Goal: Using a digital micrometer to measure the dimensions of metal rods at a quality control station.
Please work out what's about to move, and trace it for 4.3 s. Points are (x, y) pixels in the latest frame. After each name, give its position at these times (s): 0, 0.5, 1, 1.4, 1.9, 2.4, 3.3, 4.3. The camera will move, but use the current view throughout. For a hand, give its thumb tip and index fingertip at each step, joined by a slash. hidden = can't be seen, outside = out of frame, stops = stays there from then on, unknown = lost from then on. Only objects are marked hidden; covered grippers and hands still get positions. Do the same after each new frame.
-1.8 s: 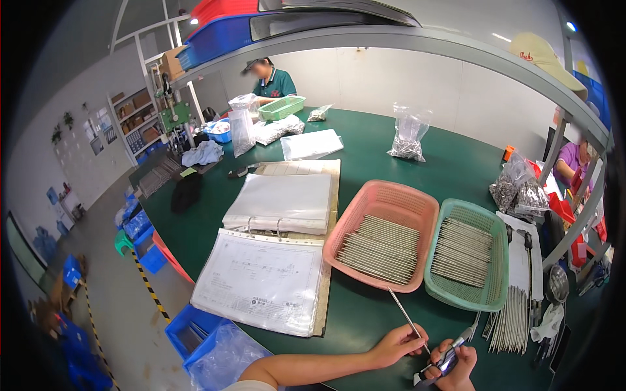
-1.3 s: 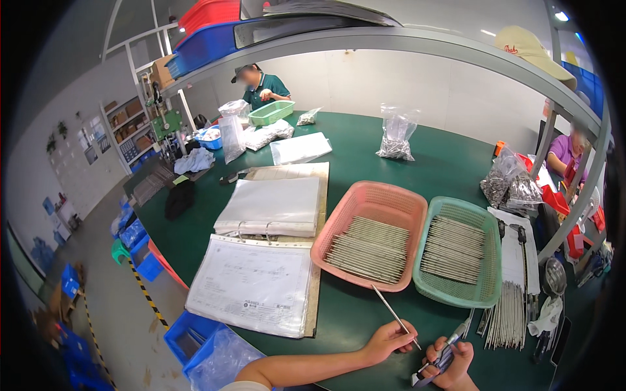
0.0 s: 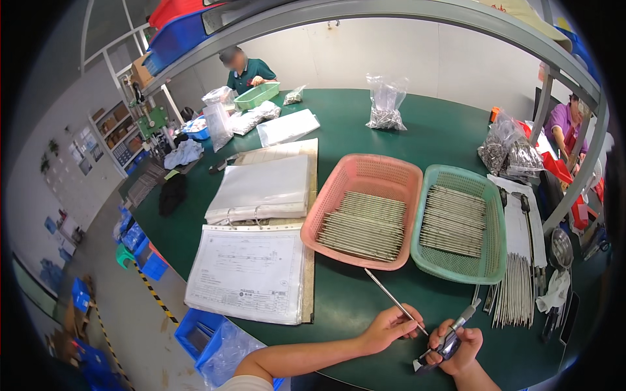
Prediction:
digital micrometer: (449, 343) (461, 326) (455, 333) (456, 332) (454, 334) stops
thin steel rod: (397, 303) (387, 302) (390, 314) stops
left hand: (413, 323)/(418, 320) (406, 322)/(407, 320) (406, 334)/(409, 330) (407, 338)/(411, 333) (405, 338)/(409, 334) (407, 332)/(408, 333) (404, 336)/(410, 329) (404, 333)/(410, 327)
right hand: (469, 327)/(443, 332) (490, 300)/(453, 314) (479, 308)/(449, 321) (482, 308)/(446, 322) (478, 308)/(439, 325) (480, 308)/(443, 325) (473, 309)/(443, 322) (470, 309)/(440, 320)

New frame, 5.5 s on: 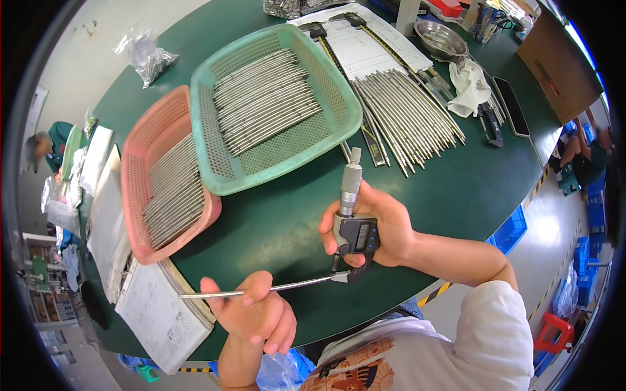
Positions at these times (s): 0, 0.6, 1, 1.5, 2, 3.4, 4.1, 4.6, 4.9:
digital micrometer: (355, 232) (343, 247) (348, 235) (360, 238) (354, 243) stops
thin steel rod: (261, 289) (256, 268) (266, 286) (274, 287) (276, 287) (276, 288) (274, 273) (275, 279) (274, 280)
left hand: (208, 276)/(250, 304) (211, 273)/(261, 262) (306, 279)/(312, 265) (315, 285)/(322, 278) (320, 289)/(328, 281) (320, 292)/(319, 284) (317, 281)/(302, 271) (320, 288)/(306, 272) (321, 289)/(307, 273)
right hand: (364, 178)/(327, 228) (330, 276)/(325, 261) (331, 263)/(329, 246) (368, 183)/(333, 234) (358, 190)/(328, 244) (356, 191)/(324, 244) (359, 189)/(323, 242) (358, 189)/(323, 239) (353, 193)/(323, 242)

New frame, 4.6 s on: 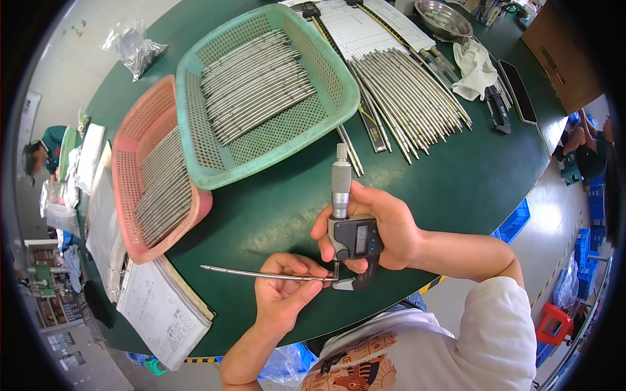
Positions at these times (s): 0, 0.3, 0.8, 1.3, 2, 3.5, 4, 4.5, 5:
digital micrometer: (351, 236) (352, 236) (350, 237) (352, 236) (351, 222) (368, 226) (373, 238) (365, 217) (358, 230)
thin steel rod: (269, 276) (268, 278) (269, 276) (270, 280) (269, 267) (285, 246) (296, 263) (266, 264) (270, 270)
left hand: (317, 284)/(302, 268) (318, 286)/(303, 269) (313, 278)/(305, 268) (316, 284)/(307, 271) (315, 267)/(315, 260) (287, 267)/(258, 251) (335, 268)/(340, 259) (293, 263)/(302, 257) (299, 271)/(304, 266)
right hand: (357, 178)/(319, 233) (351, 183)/(319, 237) (354, 177)/(316, 234) (356, 178)/(319, 236) (354, 168)/(321, 221) (370, 239)/(371, 223) (367, 255)/(363, 244) (378, 156)/(336, 211) (365, 172)/(328, 227)

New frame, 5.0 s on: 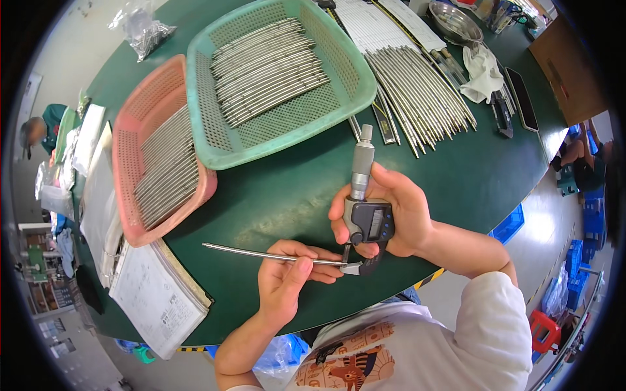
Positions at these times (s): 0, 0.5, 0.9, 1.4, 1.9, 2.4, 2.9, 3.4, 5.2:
left hand: (305, 257)/(309, 253) (305, 260)/(308, 255) (305, 259)/(306, 254) (309, 265)/(306, 256) (312, 267)/(308, 255) (307, 264)/(303, 254) (311, 271)/(305, 257) (311, 265)/(305, 255) (311, 264)/(303, 251)
right hand: (377, 161)/(338, 214) (369, 164)/(335, 218) (370, 160)/(329, 214) (368, 165)/(332, 215) (365, 167)/(334, 221) (365, 167)/(332, 217) (367, 166)/(330, 220) (364, 172)/(331, 226) (370, 165)/(331, 217)

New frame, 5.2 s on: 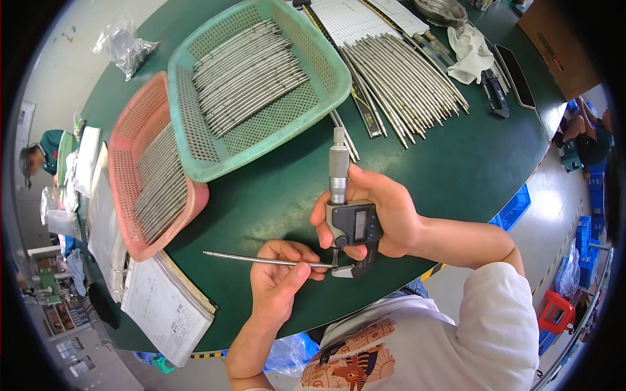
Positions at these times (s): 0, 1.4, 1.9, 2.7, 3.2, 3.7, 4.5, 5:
thin steel rod: (269, 261) (271, 263) (271, 258) (273, 262) (232, 264) (245, 196) (268, 113) (268, 113)
left hand: (305, 266)/(297, 254) (308, 269)/(298, 256) (305, 261)/(299, 255) (308, 266)/(301, 253) (266, 254)/(277, 249) (239, 121)/(241, 118) (164, 191)/(164, 190) (128, 192)/(125, 185)
right hand: (354, 162)/(319, 219) (351, 164)/(320, 224) (352, 167)/(316, 222) (350, 169)/(321, 223) (349, 163)/(316, 213) (344, 172)/(313, 217) (346, 174)/(320, 205) (348, 177)/(321, 209)

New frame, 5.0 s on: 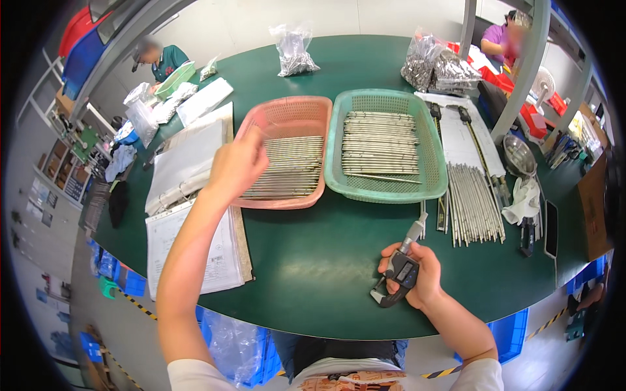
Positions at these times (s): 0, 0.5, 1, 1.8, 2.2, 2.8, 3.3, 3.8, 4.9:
thin steel rod: hidden (342, 252) (335, 259) (334, 259) (335, 261) (336, 262) (331, 262) (326, 265) (331, 269)
left hand: (262, 151)/(263, 145) (345, 257)/(344, 244) (343, 265)/(338, 253) (342, 266)/(337, 254) (340, 263)/(339, 252) (340, 267)/(341, 252) (290, 228)/(332, 255) (349, 282)/(339, 268) (356, 289)/(350, 276)
right hand: (415, 242)/(385, 254) (436, 229)/(394, 247) (433, 233)/(394, 250) (427, 232)/(393, 253) (423, 234)/(389, 250) (425, 229)/(392, 253) (426, 228)/(393, 250) (431, 232)/(392, 252) (424, 234)/(387, 258)

